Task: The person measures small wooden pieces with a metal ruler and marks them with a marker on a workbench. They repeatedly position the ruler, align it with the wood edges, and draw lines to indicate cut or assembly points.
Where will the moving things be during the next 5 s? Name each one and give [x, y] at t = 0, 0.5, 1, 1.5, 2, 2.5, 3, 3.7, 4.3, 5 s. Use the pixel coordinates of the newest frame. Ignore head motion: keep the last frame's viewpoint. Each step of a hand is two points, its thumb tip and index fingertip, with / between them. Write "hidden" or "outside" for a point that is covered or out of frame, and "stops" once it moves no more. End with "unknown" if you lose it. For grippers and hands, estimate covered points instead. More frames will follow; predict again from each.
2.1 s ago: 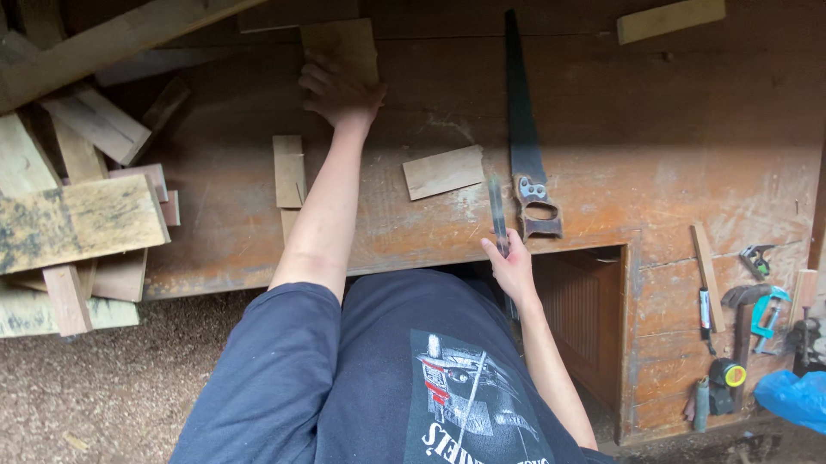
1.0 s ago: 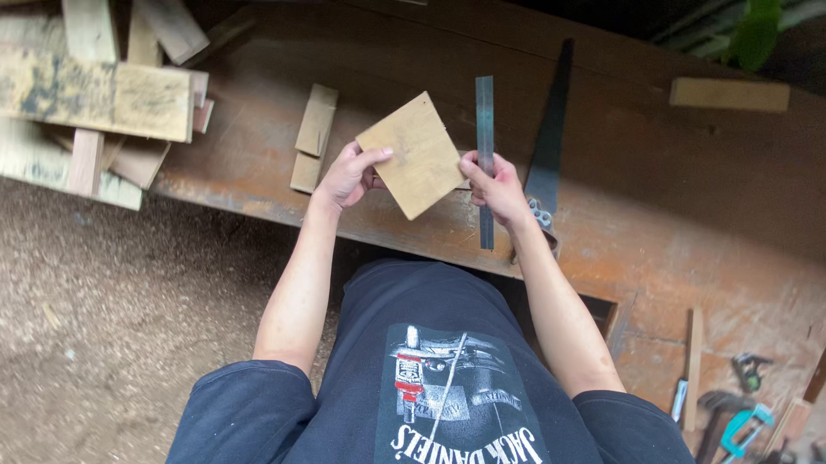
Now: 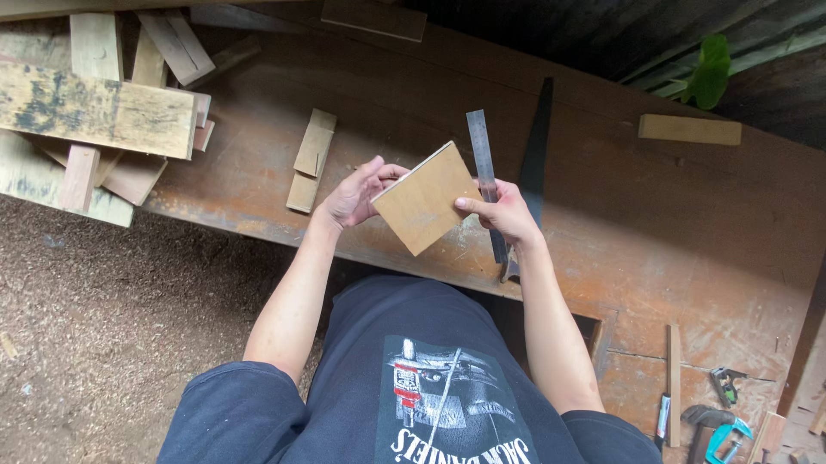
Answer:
square wooden board: [426, 198] [402, 168] [374, 147] [373, 145] [391, 137] [401, 141] [410, 141] [378, 123] [399, 148] [389, 144]
metal ruler: [488, 188] [461, 155] [442, 131] [443, 142] [419, 179] [466, 156] [464, 152] [493, 178] [453, 168] [443, 173]
left hand: [382, 158]/[416, 175] [383, 173]/[381, 147] [340, 156]/[343, 155] [345, 151]/[347, 133] [367, 144]/[370, 127] [378, 148]/[381, 136] [392, 158]/[388, 134] [368, 161]/[384, 154] [366, 157]/[365, 155] [367, 174]/[322, 112]
right hand: [458, 202]/[459, 186] [428, 168]/[436, 149] [413, 147]/[415, 132] [417, 137]/[420, 127] [426, 188]/[417, 152] [464, 162]/[471, 123] [462, 171]/[464, 139] [482, 184]/[491, 163] [454, 187]/[456, 156] [442, 192]/[440, 158]

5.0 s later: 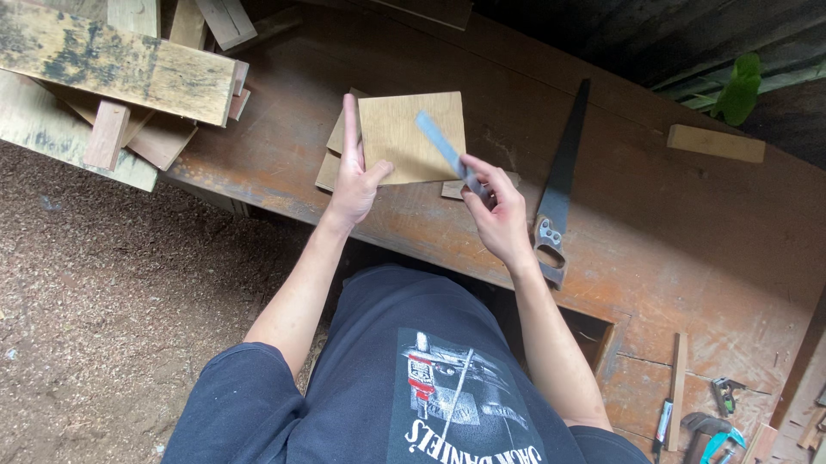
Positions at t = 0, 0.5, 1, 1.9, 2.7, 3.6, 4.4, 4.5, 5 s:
square wooden board: [413, 138] [418, 152] [403, 148] [456, 167] [461, 169] [460, 169] [458, 165] stops
metal ruler: [467, 174] [470, 185] [459, 176] [503, 180] [509, 180] stops
left hand: [388, 167]/[346, 99] [387, 141]/[384, 115] [375, 141]/[380, 128] [419, 168]/[427, 140] [402, 166]/[424, 151] [406, 166]/[424, 149] [405, 159]/[419, 136] stops
right hand: [464, 193]/[466, 158] [470, 187]/[476, 189] [521, 202]/[530, 194] [499, 176]/[518, 166] [500, 176]/[509, 153] [501, 178]/[508, 156] [518, 177]/[514, 156] stops

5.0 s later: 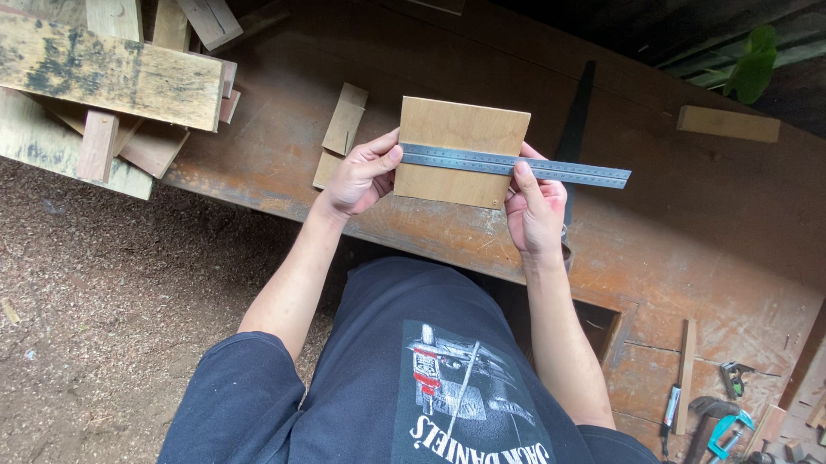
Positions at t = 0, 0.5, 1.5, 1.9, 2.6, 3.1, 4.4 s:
square wooden board: [460, 152] [461, 154] [464, 130] [442, 109] [486, 138] [502, 136] [481, 147]
metal ruler: [512, 166] [512, 168] [503, 161] [472, 149] [461, 175] [463, 171] [530, 167]
left hand: [397, 149]/[417, 124] [396, 149]/[417, 125] [427, 133]/[426, 110] [419, 95]/[412, 84] [512, 108]/[492, 70] [489, 132]/[488, 112] [444, 142]/[460, 128]
right hand: [521, 169]/[518, 143] [521, 171]/[519, 143] [511, 165]/[516, 140] [535, 192]/[529, 168] [455, 187]/[469, 164] [457, 180]/[466, 160] [529, 168]/[533, 155]

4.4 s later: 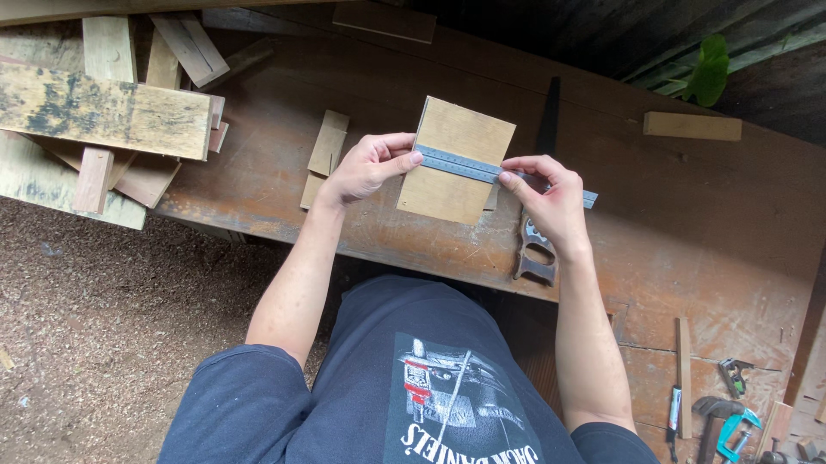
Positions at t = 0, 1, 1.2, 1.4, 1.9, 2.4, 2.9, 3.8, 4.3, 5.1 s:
square wooden board: [454, 161] [453, 159] [453, 160] [458, 162] [422, 185] stops
metal ruler: [503, 177] [510, 174] [510, 175] [514, 177] [469, 185] [456, 189] stops
left hand: [420, 159]/[434, 146] [412, 152]/[426, 133] [412, 154]/[426, 134] [416, 157]/[430, 137] [395, 181]/[402, 170] [396, 189]/[400, 184] [399, 186]/[389, 179] [387, 187]/[385, 180] [387, 188]/[386, 182] [393, 196]/[387, 178]
right hand: [502, 178]/[505, 165] [523, 177]/[523, 167] [522, 179]/[523, 167] [515, 175]/[519, 158] [492, 199]/[498, 193] [515, 223]/[524, 222] [499, 216]/[516, 186] [445, 222]/[433, 190] [454, 212]/[433, 191] [455, 206]/[436, 193]

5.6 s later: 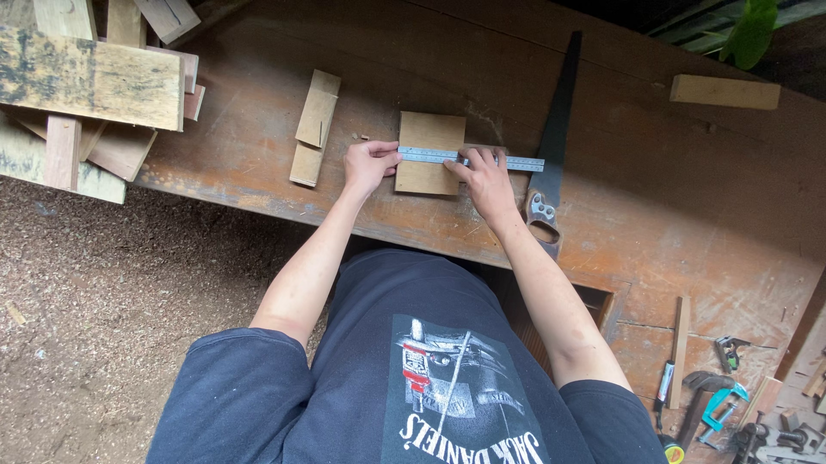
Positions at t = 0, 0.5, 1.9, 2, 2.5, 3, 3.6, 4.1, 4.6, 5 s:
right hand: [470, 176]/[449, 161] [470, 177]/[449, 162] [513, 179]/[526, 151] [519, 181]/[523, 161] [523, 176]/[520, 158] [511, 173]/[516, 147] [452, 190]/[439, 167] [464, 196]/[440, 166] [465, 185]/[463, 165] [502, 161]/[497, 163]

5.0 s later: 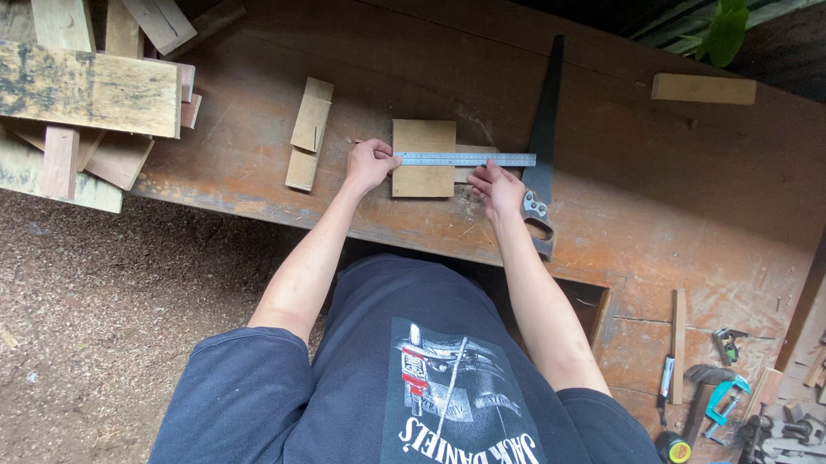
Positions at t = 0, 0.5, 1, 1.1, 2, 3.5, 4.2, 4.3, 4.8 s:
square wooden board: [423, 159] [431, 163] [440, 158] [443, 158] [456, 142] stops
metal ruler: [465, 159] [483, 158] [524, 169] [519, 170] [489, 172] [495, 173] stops
left hand: [398, 161]/[389, 154] [410, 172]/[400, 156] [421, 199]/[403, 139] [425, 200]/[408, 133] [432, 187]/[435, 146] [427, 179]/[429, 154] [429, 182]/[431, 173] stops
right hand: [492, 161]/[487, 164] [510, 167]/[511, 167] [551, 172]/[555, 171] [546, 176]/[551, 175] [510, 176]/[509, 177] [523, 180]/[518, 180] [520, 184]/[532, 175] [489, 191]/[493, 172] [469, 192]/[459, 172]

